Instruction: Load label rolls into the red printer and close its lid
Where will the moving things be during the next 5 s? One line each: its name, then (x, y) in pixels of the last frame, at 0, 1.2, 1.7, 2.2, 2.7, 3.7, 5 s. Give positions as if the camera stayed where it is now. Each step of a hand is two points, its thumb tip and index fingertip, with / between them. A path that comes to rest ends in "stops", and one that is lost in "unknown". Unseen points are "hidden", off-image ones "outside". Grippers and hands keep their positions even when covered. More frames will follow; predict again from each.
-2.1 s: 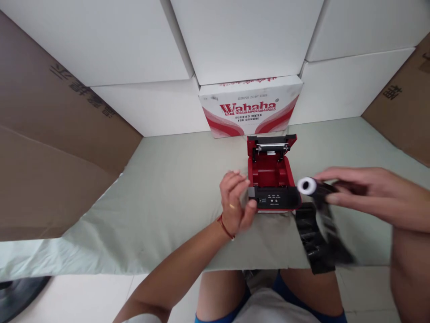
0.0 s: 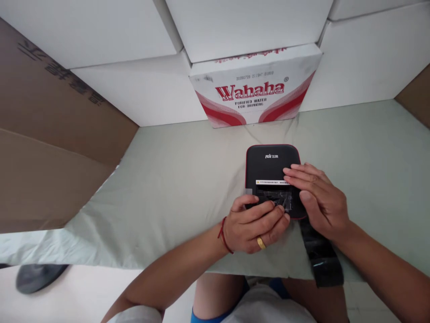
black label roll with shorter tail: (274, 196) (272, 201) (270, 183) (269, 177) (352, 185) (353, 175) (353, 175)
black label roll with longer tail: (319, 251) (319, 251) (319, 251) (319, 251) (319, 251) (335, 234) (267, 180)
left hand: (277, 221)/(286, 228) (250, 190)/(245, 155) (247, 179)/(243, 160) (245, 176)/(244, 163) (250, 177)/(248, 164) (239, 178)/(241, 167) (279, 225)/(298, 217)
right hand: (300, 196)/(281, 184) (292, 218)/(282, 215) (278, 176)/(274, 186) (271, 172)/(265, 168) (351, 198)/(343, 177) (337, 233)/(324, 202) (313, 129)/(317, 101)

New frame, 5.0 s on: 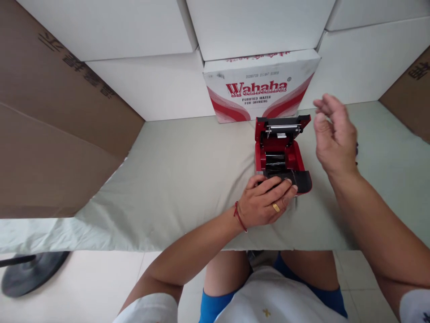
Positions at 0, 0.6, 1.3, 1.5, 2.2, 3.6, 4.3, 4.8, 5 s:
black label roll with shorter tail: (349, 154) (349, 154) (349, 154) (349, 154) (349, 154) (349, 154) (356, 154) (306, 161) (284, 164)
black label roll with longer tail: (275, 163) (279, 176) (277, 181) (277, 181) (277, 181) (345, 178) (310, 208) stops
left hand: (285, 203)/(303, 193) (285, 198)/(295, 191) (263, 182)/(262, 163) (253, 167)/(245, 144) (262, 173)/(250, 143) (261, 175)/(256, 148) stops
right hand: (317, 117)/(320, 94) (309, 164)/(292, 162) (296, 191)/(286, 181) (298, 189)/(287, 183) (299, 192)/(292, 190) (333, 194)/(330, 183) (347, 157)/(349, 150) unknown

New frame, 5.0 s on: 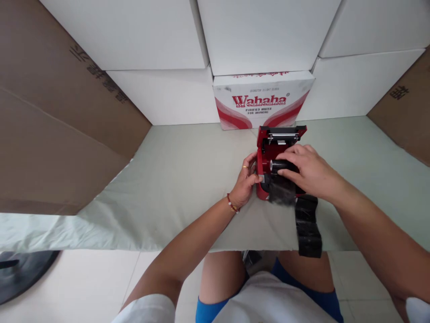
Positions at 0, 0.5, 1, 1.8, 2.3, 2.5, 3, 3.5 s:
black label roll with shorter tail: (284, 168) (274, 164) (274, 165) (277, 166) (277, 165) (278, 170) (280, 181) (283, 181)
left hand: (262, 177)/(258, 153) (262, 176)/(258, 154) (267, 188)/(279, 172) (284, 201)/(298, 191) (285, 201)/(301, 189) (284, 200)/(299, 188) (287, 199)/(295, 193) (257, 177)/(252, 153)
right hand: (279, 168)/(273, 160) (278, 156)/(273, 158) (293, 190)/(282, 185) (279, 160)/(272, 166) (313, 129)/(299, 121) (314, 144)/(295, 145) (305, 171)/(291, 170) (303, 197)/(291, 194)

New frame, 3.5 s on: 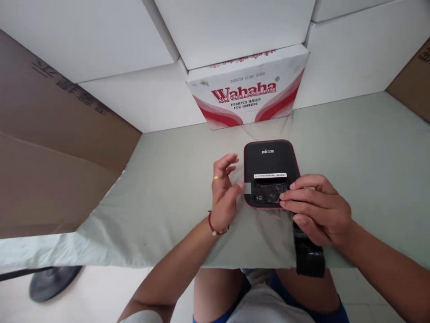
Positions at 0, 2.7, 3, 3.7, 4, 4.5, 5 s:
black label roll with longer tail: (308, 249) hidden (293, 183) (265, 168) (261, 172) (262, 172) (267, 182)
left hand: (243, 187)/(234, 160) (248, 165)/(248, 160) (247, 165)/(247, 160) (270, 214)/(279, 205) (272, 212)/(282, 203) (274, 211)/(283, 208) (273, 210)/(282, 203)

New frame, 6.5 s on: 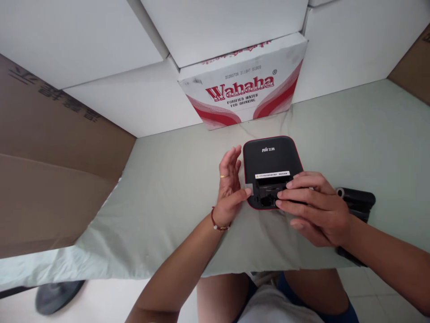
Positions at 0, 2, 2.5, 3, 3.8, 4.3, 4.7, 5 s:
black label roll with shorter tail: (356, 201) (356, 201) (355, 201) (302, 180) (259, 179) (264, 173) (273, 194) (277, 193)
black label roll with longer tail: (269, 195) (318, 215) (314, 225) stops
left hand: (252, 192)/(234, 153) (246, 173)/(245, 155) (247, 169)/(246, 157) (232, 175)/(232, 162) (277, 211)/(286, 199) (279, 213)/(295, 201) (279, 214)/(293, 204) (279, 211)/(293, 204)
right hand: (290, 223)/(275, 209) (318, 208)/(311, 198) (347, 197)/(342, 186) (292, 175)/(287, 162) (274, 156)/(271, 160) (303, 131)/(288, 123) (314, 166)/(288, 173) (306, 168)/(286, 175)

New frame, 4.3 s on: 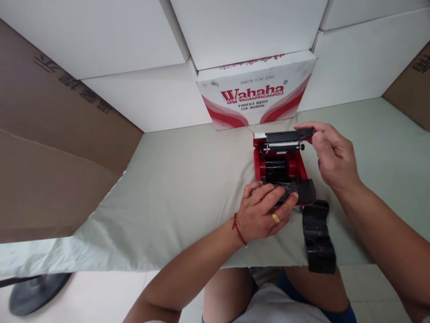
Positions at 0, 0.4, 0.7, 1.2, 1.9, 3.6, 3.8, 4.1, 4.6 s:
black label roll with shorter tail: (276, 170) (282, 190) (285, 189) (289, 193) (289, 193) (355, 168) (352, 198) (345, 199) (345, 199)
black label roll with longer tail: (316, 217) (316, 217) (316, 217) (316, 217) (316, 217) (316, 217) (316, 217) (317, 219) (290, 180)
left hand: (286, 210)/(302, 198) (286, 210)/(299, 201) (286, 207)/(299, 201) (276, 203)/(282, 186) (260, 187)/(248, 147) (259, 180)/(255, 155) stops
right hand: (312, 135)/(298, 128) (320, 167)/(295, 174) (312, 169)/(293, 175) (301, 197)/(288, 192) (303, 205)/(293, 202) (351, 178)/(348, 165) (348, 196)/(346, 186) (316, 207)/(307, 200) (294, 173)/(285, 162)

